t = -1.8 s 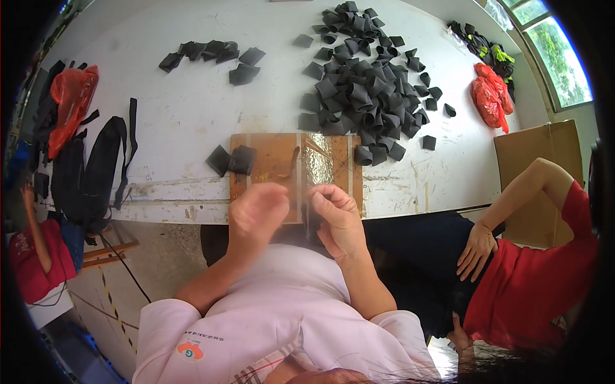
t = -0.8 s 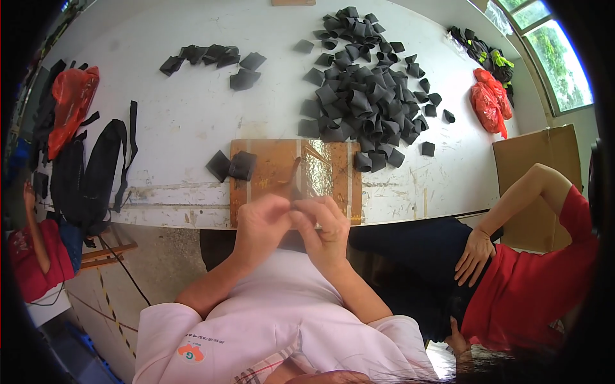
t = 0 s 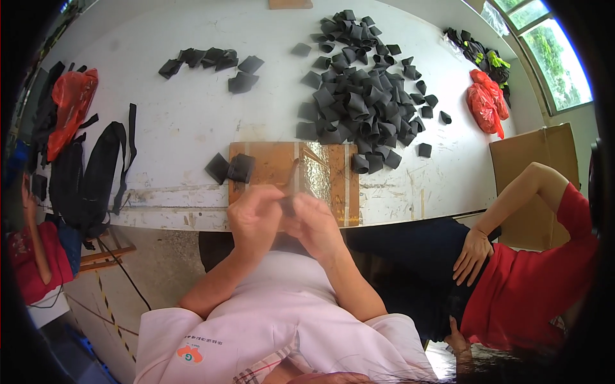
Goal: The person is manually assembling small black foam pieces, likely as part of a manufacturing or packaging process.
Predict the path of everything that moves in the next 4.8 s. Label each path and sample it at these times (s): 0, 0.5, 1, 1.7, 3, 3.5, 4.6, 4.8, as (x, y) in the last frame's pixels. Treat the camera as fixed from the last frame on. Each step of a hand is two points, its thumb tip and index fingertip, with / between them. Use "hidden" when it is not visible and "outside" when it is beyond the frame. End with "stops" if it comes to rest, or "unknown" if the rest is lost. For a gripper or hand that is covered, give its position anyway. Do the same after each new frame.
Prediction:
small black fabric piece: (287, 204) (288, 174) (304, 169) (281, 164) (380, 69) hidden hidden hidden
small black fabric piece: (217, 169) (217, 169) (217, 169) (217, 169) (222, 163) (241, 162) (294, 201) (287, 202)
left hand: (268, 199)/(275, 195) (268, 164)/(280, 154) (290, 175)/(296, 156) (252, 160)/(260, 153) (235, 160)/(223, 147) (237, 166)/(233, 169) (287, 212)/(286, 209) (277, 201)/(276, 198)
right hand: (299, 197)/(298, 210) (301, 150)/(300, 173) (284, 190)/(306, 152) (303, 178)/(303, 166) (381, 102)/(364, 105) (272, 219)/(274, 216) (293, 212)/(302, 202) (292, 206)/(295, 198)

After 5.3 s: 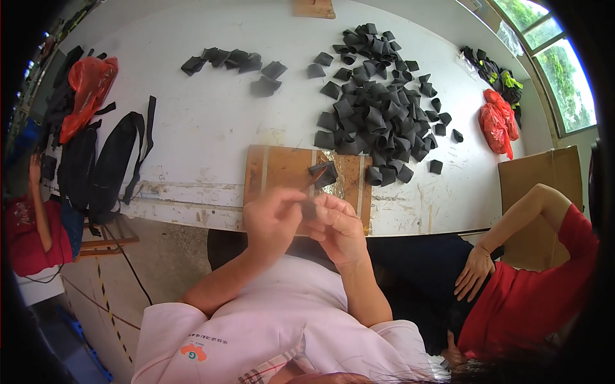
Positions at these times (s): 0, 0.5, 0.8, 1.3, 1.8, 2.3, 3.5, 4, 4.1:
small black fabric piece: (308, 208) (314, 180) (327, 173) (303, 170) (312, 162) hidden hidden hidden hidden
small black fabric piece: (324, 174) hidden hidden hidden hidden (323, 176) (317, 221) (312, 216) (313, 202)
left hand: (293, 208)/(298, 193) (299, 170)/(307, 159) (320, 182)/(327, 154) (274, 162)/(281, 161) (295, 169)/(298, 166) (310, 221)/(310, 220) (305, 213)/(306, 213) (304, 216)/(306, 214) (298, 212)/(297, 202)
right hand: (323, 203)/(319, 212) (327, 163)/(316, 173) (335, 173)/(341, 163) (314, 182)/(326, 171) (325, 179)/(334, 174) (326, 181)/(339, 174) (315, 235)/(321, 221) (314, 217)/(316, 211) (310, 214)/(316, 207)

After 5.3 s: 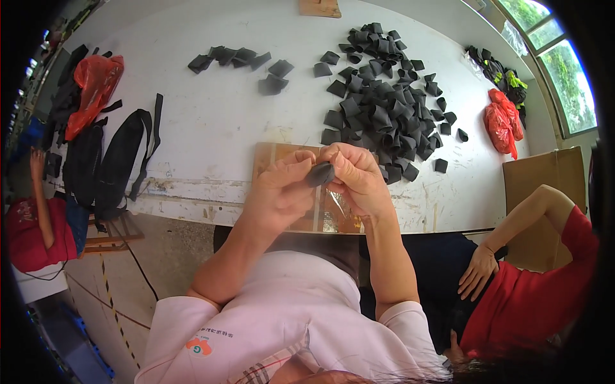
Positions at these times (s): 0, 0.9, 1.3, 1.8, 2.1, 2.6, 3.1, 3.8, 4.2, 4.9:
small black fabric piece: (320, 174) (314, 168) (405, 101) hidden hidden hidden hidden hidden hidden hidden
small black fabric piece: (281, 68) (281, 68) (281, 68) (289, 83) (285, 136) (317, 208) (325, 213) (320, 194) (318, 204) (334, 170)
small black fabric piece: (276, 84) (276, 84) (276, 84) (263, 104) (254, 118) (259, 124) stops
small black fabric piece: (265, 86) (265, 86) (265, 86) (259, 99) (255, 107) (259, 115) stops
left hand: (298, 160)/(312, 154) (292, 160)/(297, 156) (285, 127)/(288, 121) (283, 93)/(281, 88) (272, 142)/(279, 142) (302, 206)/(308, 201) (311, 211)/(311, 209) (307, 203)/(307, 191) (305, 200)/(306, 191) (327, 171)/(334, 144)
right hand: (336, 153)/(323, 166) (323, 174)/(332, 172) (401, 124)/(391, 120) (352, 198)/(349, 203) (333, 205)/(331, 211) (323, 199)/(315, 201) (335, 201)/(326, 207) (326, 200)/(328, 195) (335, 193)/(331, 203) (343, 170)/(347, 152)

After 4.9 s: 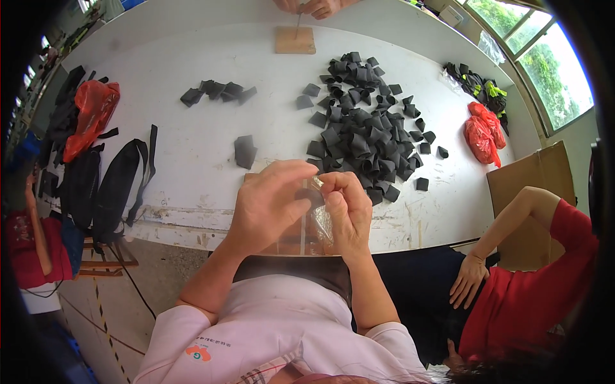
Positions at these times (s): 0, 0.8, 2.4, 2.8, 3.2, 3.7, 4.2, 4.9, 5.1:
small black fabric piece: (245, 157) (245, 157) (293, 232) (299, 240) (305, 213) (305, 220) (302, 224) (316, 198) (299, 194)
left hand: (306, 198)/(311, 173) (282, 191)/(283, 182) (283, 234)/(285, 223) (290, 236)/(291, 233) (289, 227)/(288, 229) (289, 223)/(289, 215) (289, 214)/(291, 206) (301, 199)/(310, 182) (282, 183)/(287, 183)
right hand: (320, 196)/(324, 179) (302, 200)/(311, 196) (310, 224)/(309, 227) (309, 230)/(310, 231) (299, 229)/(308, 221) (306, 224)/(309, 217) (315, 213)/(309, 227) (310, 206)/(318, 185) (296, 211)/(309, 191)

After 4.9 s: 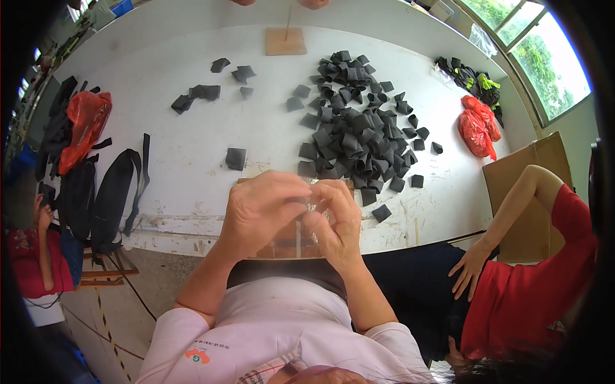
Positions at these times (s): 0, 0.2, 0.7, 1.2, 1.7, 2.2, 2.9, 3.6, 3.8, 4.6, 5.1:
small black fabric piece: (306, 204) (287, 201) (285, 203) (301, 201) hidden hidden hidden hidden hidden hidden hidden
small black fabric piece: (235, 158) (235, 158) (235, 158) (235, 158) (251, 163) (250, 159) (293, 222) (290, 218) (293, 225) (297, 212) (290, 202)
left hand: (293, 204)/(301, 187) (273, 190)/(278, 189) (269, 199)/(272, 198) (288, 200)/(283, 192) (235, 159)/(230, 162) (245, 167)/(241, 166) (286, 225)/(281, 225) (281, 220)/(279, 217) (285, 225)/(284, 217) (282, 205)/(287, 195) (274, 197)/(281, 185)
right hand: (302, 211)/(310, 189) (288, 216)/(301, 195) (296, 211)/(300, 202) (312, 208)/(310, 202) (302, 229)/(299, 232) (281, 246)/(282, 244) (295, 233)/(299, 229) (296, 234)/(295, 221) (300, 225)/(302, 219) (306, 198)/(296, 201) (286, 221)/(301, 194)

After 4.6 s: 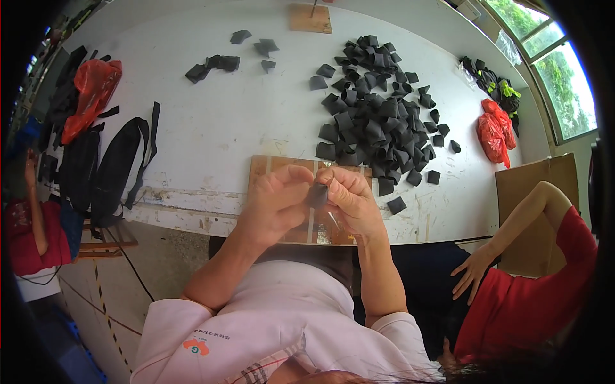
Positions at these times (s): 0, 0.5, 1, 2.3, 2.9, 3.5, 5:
small black fabric piece: (317, 195) (315, 184) (310, 180) (319, 190) hidden hidden hidden
bunch of small black fabric pieces: (212, 66) (212, 66) (212, 66) (212, 66) (212, 70) (245, 140) (239, 144)
left hand: (303, 187)/(309, 176) (299, 177)/(307, 164) (285, 178)/(295, 171) (308, 196)/(313, 200) (234, 67)/(218, 54) (245, 154)/(247, 145) (297, 212)/(297, 208)
right hand: (330, 181)/(317, 183) (307, 204)/(327, 176) (321, 192)/(329, 177) (327, 193)/(328, 183) (404, 147)/(392, 148) (334, 210)/(330, 210) (312, 221)/(314, 212)

